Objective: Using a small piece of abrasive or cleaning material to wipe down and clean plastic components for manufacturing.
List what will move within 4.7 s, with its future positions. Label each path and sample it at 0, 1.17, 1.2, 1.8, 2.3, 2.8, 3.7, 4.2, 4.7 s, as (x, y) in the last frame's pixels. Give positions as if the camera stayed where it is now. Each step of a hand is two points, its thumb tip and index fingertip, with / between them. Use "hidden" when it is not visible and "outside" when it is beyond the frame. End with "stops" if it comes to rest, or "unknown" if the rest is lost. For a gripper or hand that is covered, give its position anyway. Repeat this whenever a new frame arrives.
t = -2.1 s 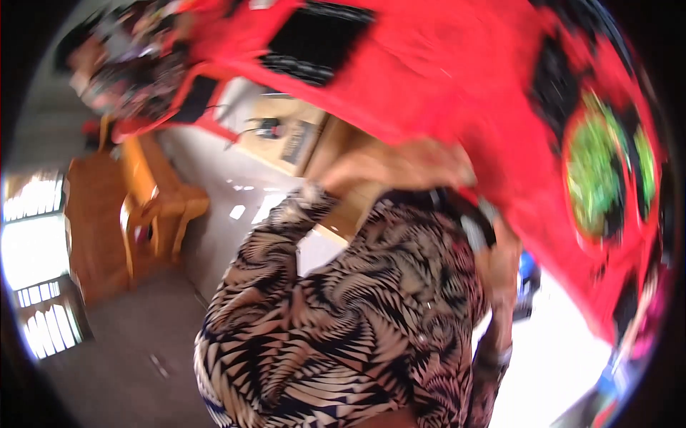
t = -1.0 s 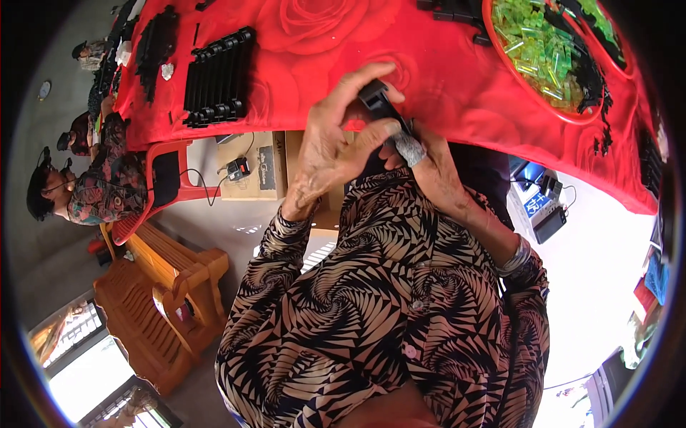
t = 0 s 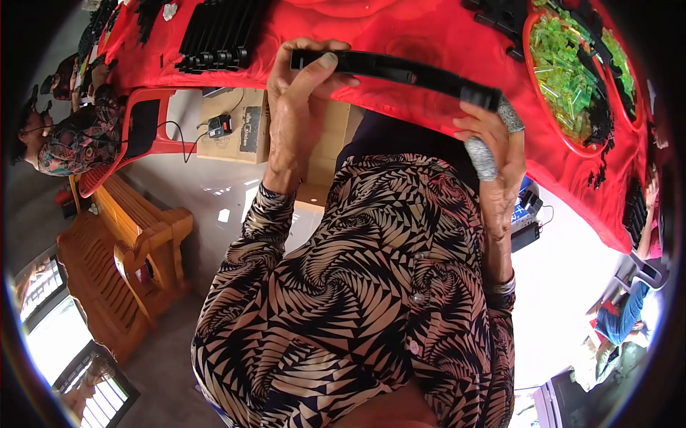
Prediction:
long black plastic bar with notched ends: (397, 72) (425, 86) (423, 82) (427, 102) (417, 100) (430, 119) (414, 95) (405, 97) (395, 95)
left hand: (330, 59)/(321, 43) (421, 62)/(420, 55) (420, 62)/(416, 54) (411, 26)/(430, 57) (392, 34)/(420, 68) (414, 48)/(429, 71) (360, 20)/(409, 52) (334, 20)/(379, 44) (315, 22)/(358, 39)
right hand: (477, 136)/(494, 97) (432, 97)/(435, 84) (430, 96)/(433, 84) (446, 106)/(442, 90) (431, 103)/(415, 110) (436, 118)/(424, 108) (433, 119)/(418, 120) (443, 105)/(435, 97) (456, 103)/(442, 96)

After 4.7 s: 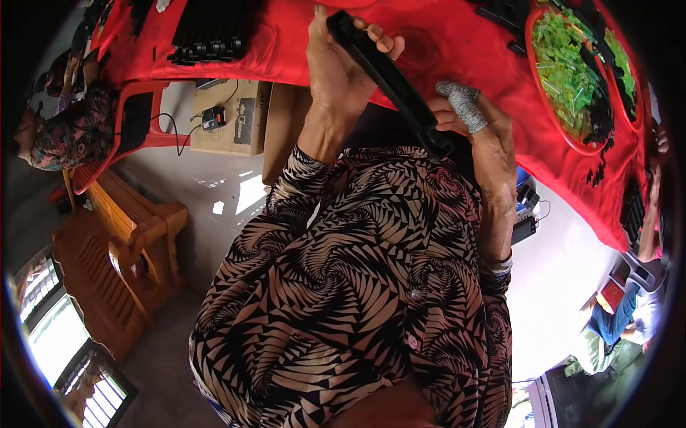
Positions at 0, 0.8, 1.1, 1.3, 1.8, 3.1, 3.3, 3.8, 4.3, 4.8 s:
long black plastic bar with notched ends: (394, 86) (403, 91) (406, 93) (405, 97) (430, 87) (422, 74) (406, 66) (443, 94) (441, 89) (443, 82)
left hand: (313, 10)/(357, 28) (335, 8)/(394, 40) (341, 12)/(400, 44) (344, 16)/(401, 50) (415, 51)/(432, 58) (412, 93)/(411, 76) (393, 81)/(395, 68) (425, 94)/(435, 87) (436, 79)/(443, 89) (439, 59)/(442, 81)
right hand: (457, 95)/(442, 89) (420, 121)/(405, 112) (418, 118)/(401, 109) (422, 125)/(403, 114) (433, 101)/(429, 88) (419, 129)/(432, 100) (412, 130)/(427, 98) (433, 140)/(439, 103) (433, 140)/(447, 86) (441, 111)/(459, 60)

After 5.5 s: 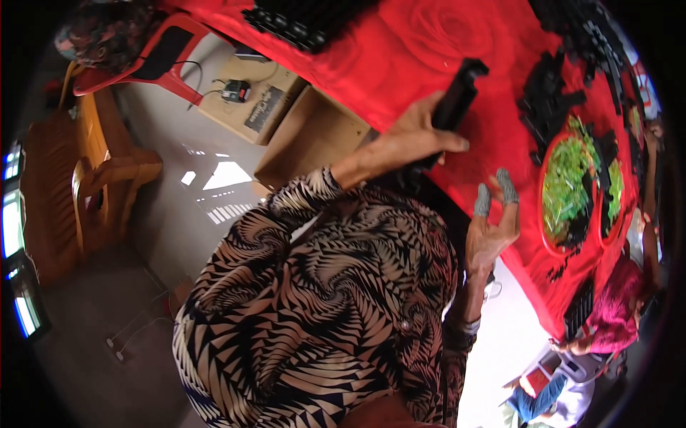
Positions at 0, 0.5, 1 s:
long black plastic bar with notched ends: (443, 123) (366, 41) outside
left hand: (468, 147)/(460, 116) (385, 51)/(361, 27) outside
right hand: (486, 188)/(503, 174) (485, 191)/(493, 180) (481, 194)/(487, 177)

